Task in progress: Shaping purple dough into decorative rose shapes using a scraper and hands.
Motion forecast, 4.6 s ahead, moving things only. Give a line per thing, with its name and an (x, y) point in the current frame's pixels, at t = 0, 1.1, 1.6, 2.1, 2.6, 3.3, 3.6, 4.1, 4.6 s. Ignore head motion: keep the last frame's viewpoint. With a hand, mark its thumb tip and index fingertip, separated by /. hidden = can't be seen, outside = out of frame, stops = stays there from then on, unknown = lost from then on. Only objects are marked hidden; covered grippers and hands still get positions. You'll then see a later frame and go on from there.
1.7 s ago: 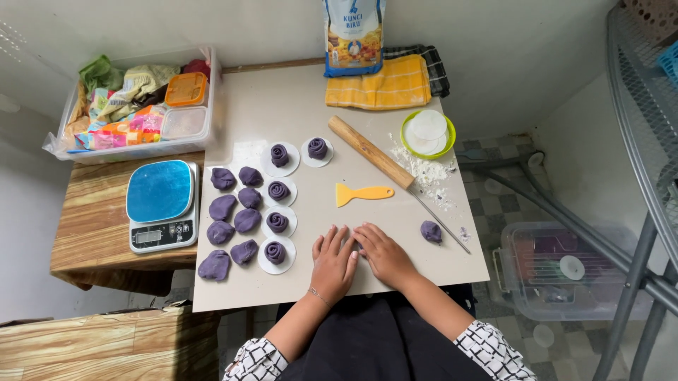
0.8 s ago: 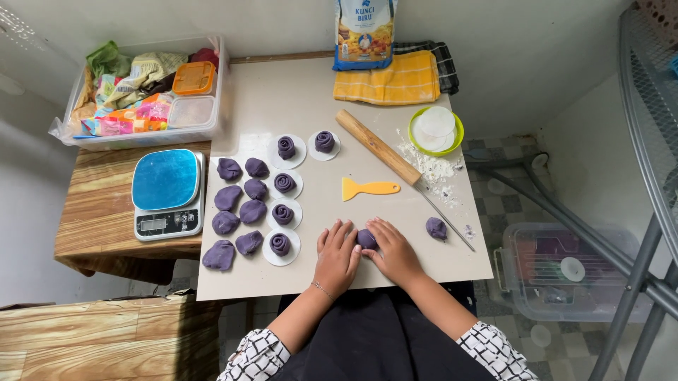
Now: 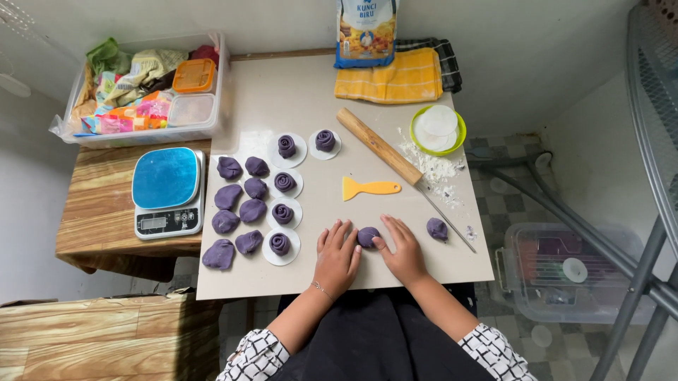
yellow plastic scraper: (369, 187) (369, 187) (369, 187) (369, 187) (369, 187) (369, 187) (344, 186) (346, 176) (409, 214)
left hand: (359, 249)/(357, 232) (355, 245)/(352, 229) (356, 246)/(352, 230) (351, 263)/(350, 236) (348, 258)/(350, 232) (350, 248)/(350, 224) stops
right hand: (371, 241)/(380, 220) (365, 253)/(360, 242) (372, 246)/(368, 230) (361, 249)/(359, 227) (358, 246)/(353, 229) (353, 209)/(349, 195) (358, 200)/(362, 186) (360, 188)/(355, 181) (414, 225)/(412, 217)

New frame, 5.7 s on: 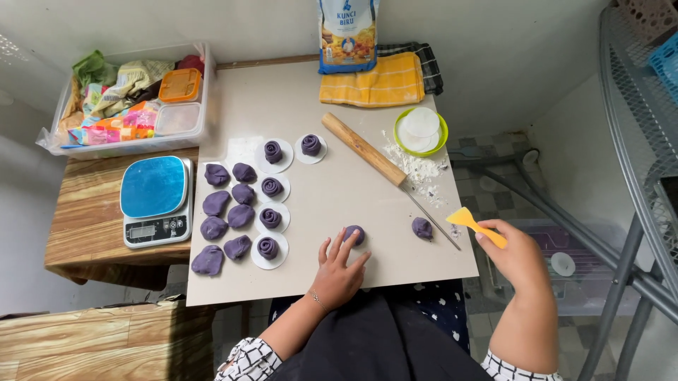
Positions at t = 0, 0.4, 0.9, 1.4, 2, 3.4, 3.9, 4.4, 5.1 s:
yellow plastic scraper: (476, 225) (416, 219) (428, 224) (425, 224) (427, 225) (407, 234) stops
left hand: (361, 269)/(368, 255) (360, 269)/(368, 254) (359, 269)/(366, 252) (359, 268)/(365, 250) (361, 267)/(367, 250) (337, 254)/(337, 233) (332, 239)/(330, 217) (323, 242)/(319, 219) (329, 239)/(322, 218)
right hand: (479, 240)/(477, 226) (422, 228)/(420, 216) (433, 233)/(433, 222) (433, 231)/(429, 222) (436, 233)/(432, 225) (348, 252)/(351, 227) (348, 245)/(337, 232) (338, 246)/(329, 235) (340, 239)/(334, 227)

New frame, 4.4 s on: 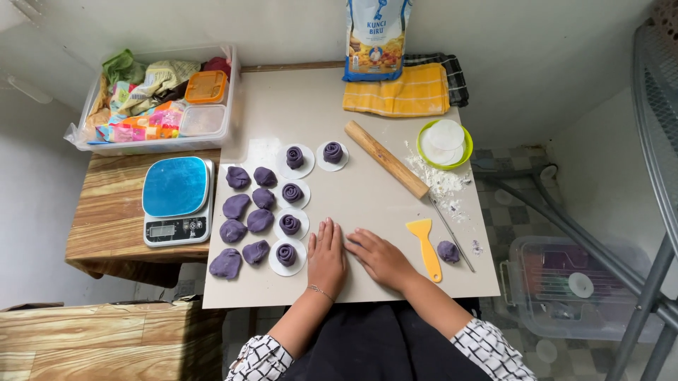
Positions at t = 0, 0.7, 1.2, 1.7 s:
left hand: (339, 249)/(336, 225) (346, 247)/(340, 225) (348, 248)/(341, 226) (374, 262)/(379, 236)
right hand: (356, 255)/(347, 243) (359, 248)/(352, 235) (379, 245)/(378, 232) (419, 265)/(425, 257)

